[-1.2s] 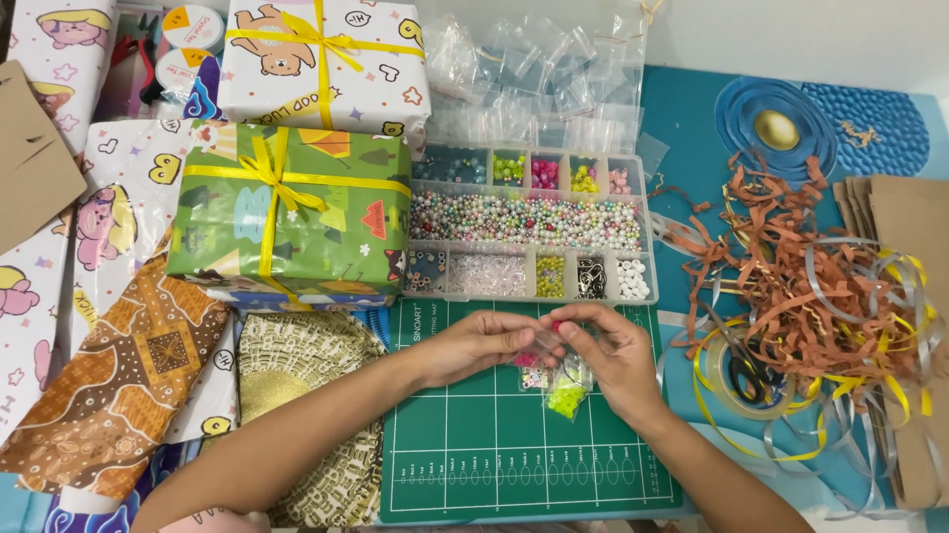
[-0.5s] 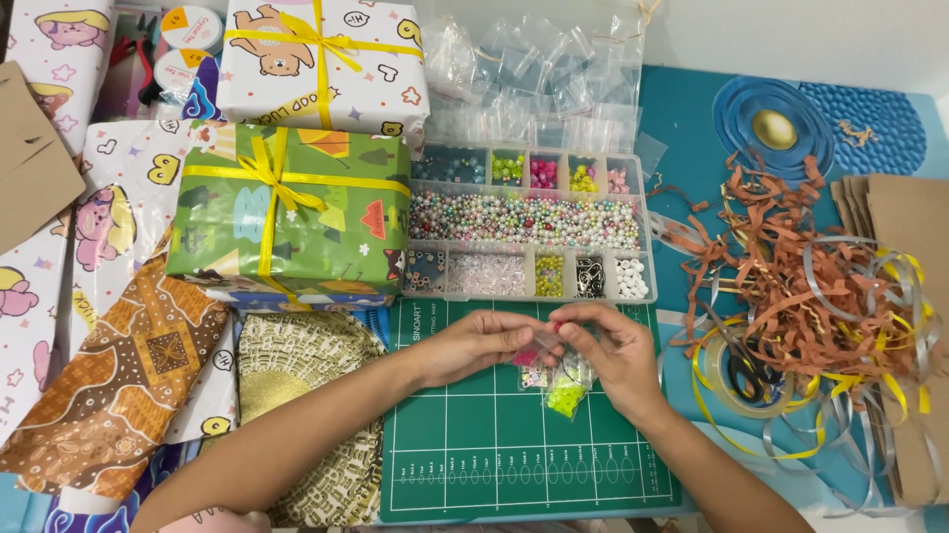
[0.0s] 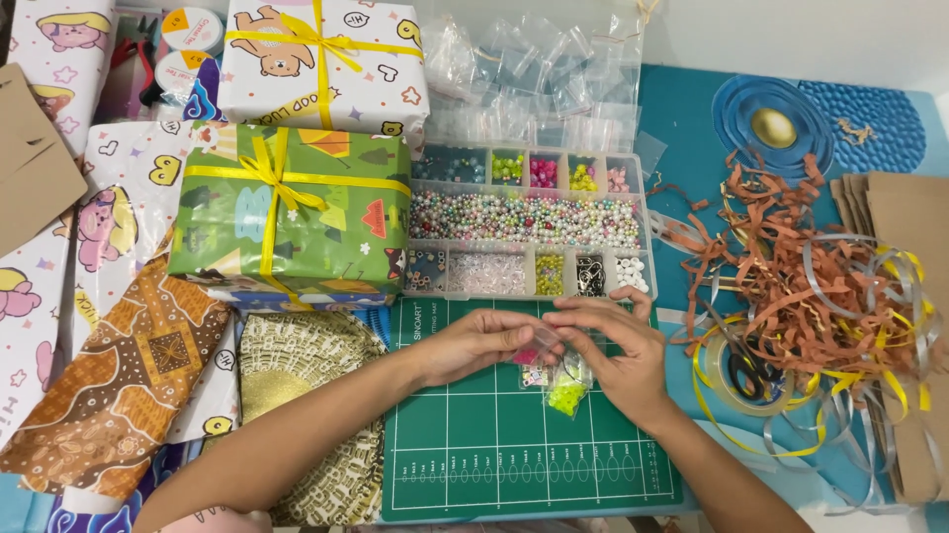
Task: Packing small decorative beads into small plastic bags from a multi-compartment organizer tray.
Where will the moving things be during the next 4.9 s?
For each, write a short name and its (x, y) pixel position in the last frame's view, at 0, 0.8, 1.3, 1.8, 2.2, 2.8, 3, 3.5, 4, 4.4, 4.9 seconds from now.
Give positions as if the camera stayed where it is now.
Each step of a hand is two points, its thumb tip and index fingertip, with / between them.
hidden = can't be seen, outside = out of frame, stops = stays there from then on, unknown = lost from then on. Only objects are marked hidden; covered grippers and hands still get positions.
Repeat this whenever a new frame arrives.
right hand: (560, 330)/(553, 319) (562, 324)/(544, 313) (561, 331)/(544, 315) (559, 329)/(542, 318) (560, 331)/(541, 318) (566, 329)/(545, 298) (565, 328)/(546, 291) (571, 333)/(535, 305) (559, 166)/(559, 180) (545, 164)/(563, 195) (547, 183)/(549, 185)

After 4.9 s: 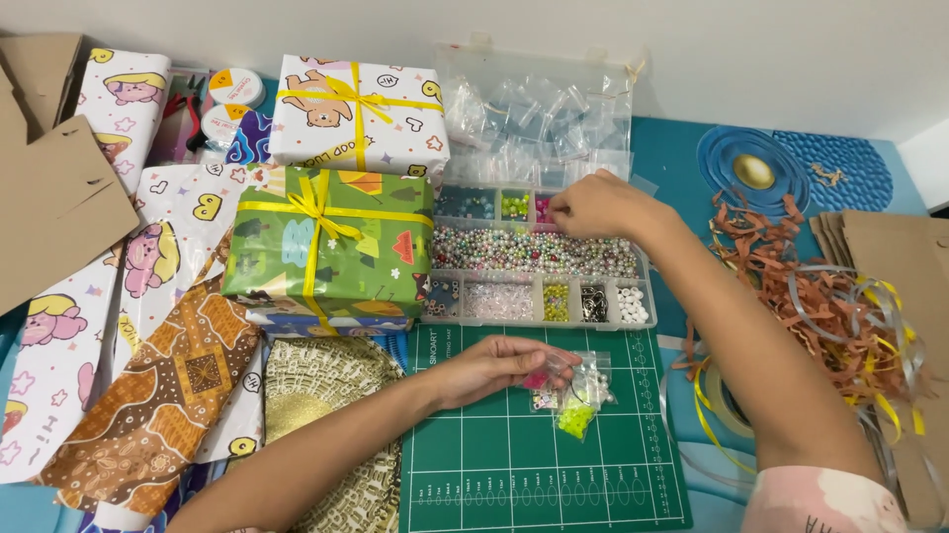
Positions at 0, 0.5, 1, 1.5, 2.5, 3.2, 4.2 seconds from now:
pinch of pink beads: hidden hidden hidden hidden (546, 212) (569, 325) (564, 341)
right hand: (554, 222)/(555, 224) (550, 219)/(549, 222) (547, 222)/(544, 222) (544, 218)/(543, 222) (548, 220)/(548, 216) (570, 327)/(565, 318) (570, 342)/(563, 333)

